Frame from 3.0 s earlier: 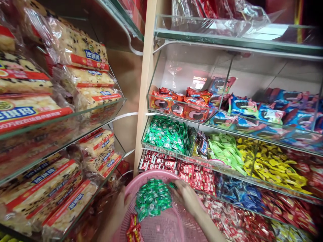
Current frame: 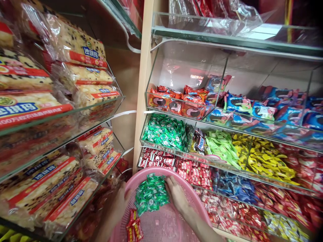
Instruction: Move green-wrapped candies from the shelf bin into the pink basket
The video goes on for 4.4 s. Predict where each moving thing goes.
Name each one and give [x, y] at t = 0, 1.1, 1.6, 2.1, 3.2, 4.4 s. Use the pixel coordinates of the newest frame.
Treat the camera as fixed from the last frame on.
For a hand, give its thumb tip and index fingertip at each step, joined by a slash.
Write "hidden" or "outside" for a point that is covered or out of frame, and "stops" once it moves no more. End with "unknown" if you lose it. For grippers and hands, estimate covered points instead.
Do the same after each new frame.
right hand: [168, 184]/[163, 182] [153, 177]/[149, 178] [152, 177]/[149, 180] [144, 181]/[145, 184] [140, 186]/[142, 189] [155, 142]/[157, 140]

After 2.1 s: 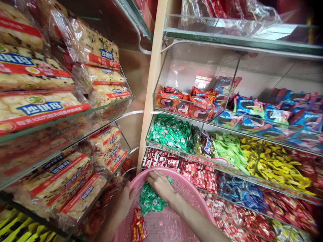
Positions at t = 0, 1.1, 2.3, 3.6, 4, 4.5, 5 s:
pink plastic basket: [164, 210] [165, 208] [166, 204] [163, 209] stops
green-wrapped candy: hidden hidden [163, 137] [156, 179] [150, 181] hidden hidden
right hand: [149, 181]/[149, 183] [145, 185]/[147, 189] [161, 142]/[163, 141] [158, 184]/[154, 180] [154, 183]/[149, 182] [155, 181]/[151, 182] [150, 181]/[147, 183]

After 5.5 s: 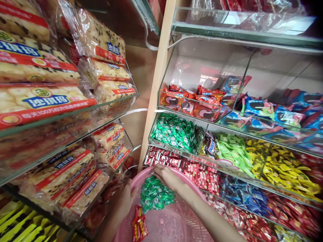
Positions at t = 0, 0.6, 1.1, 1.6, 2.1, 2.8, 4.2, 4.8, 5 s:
green-wrapped candy: hidden hidden hidden hidden hidden hidden [175, 138] [181, 152] [163, 168]
right hand: [154, 174]/[151, 176] [153, 182]/[151, 185] [153, 177]/[151, 180] [151, 179]/[149, 183] [150, 181]/[150, 183] [183, 139]/[178, 137] [175, 141]/[172, 137] [171, 151]/[171, 150] [160, 171]/[162, 173]

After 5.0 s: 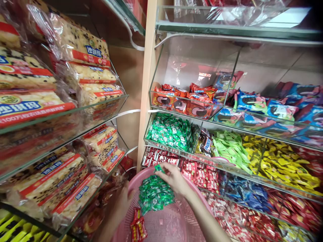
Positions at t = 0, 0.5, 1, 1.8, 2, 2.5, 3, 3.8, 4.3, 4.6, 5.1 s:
green-wrapped candy: [159, 169] [162, 175] [163, 175] [160, 178] hidden hidden hidden hidden hidden hidden hidden
right hand: [156, 172]/[158, 173] [159, 176]/[162, 176] [161, 176]/[161, 170] [159, 178]/[158, 179] [160, 175]/[158, 171] [163, 185]/[159, 184] [160, 182]/[157, 179] [155, 178]/[154, 180] [160, 178]/[157, 180] [159, 182]/[155, 183] [156, 181]/[155, 183]

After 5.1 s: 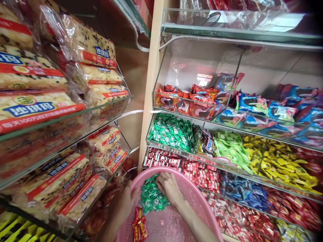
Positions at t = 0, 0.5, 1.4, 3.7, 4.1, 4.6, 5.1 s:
right hand: [157, 182]/[157, 184] [149, 187]/[152, 190] [166, 137]/[165, 138] [145, 166]/[144, 168] [141, 158]/[145, 161] [170, 132]/[171, 132] [167, 133]/[165, 133]

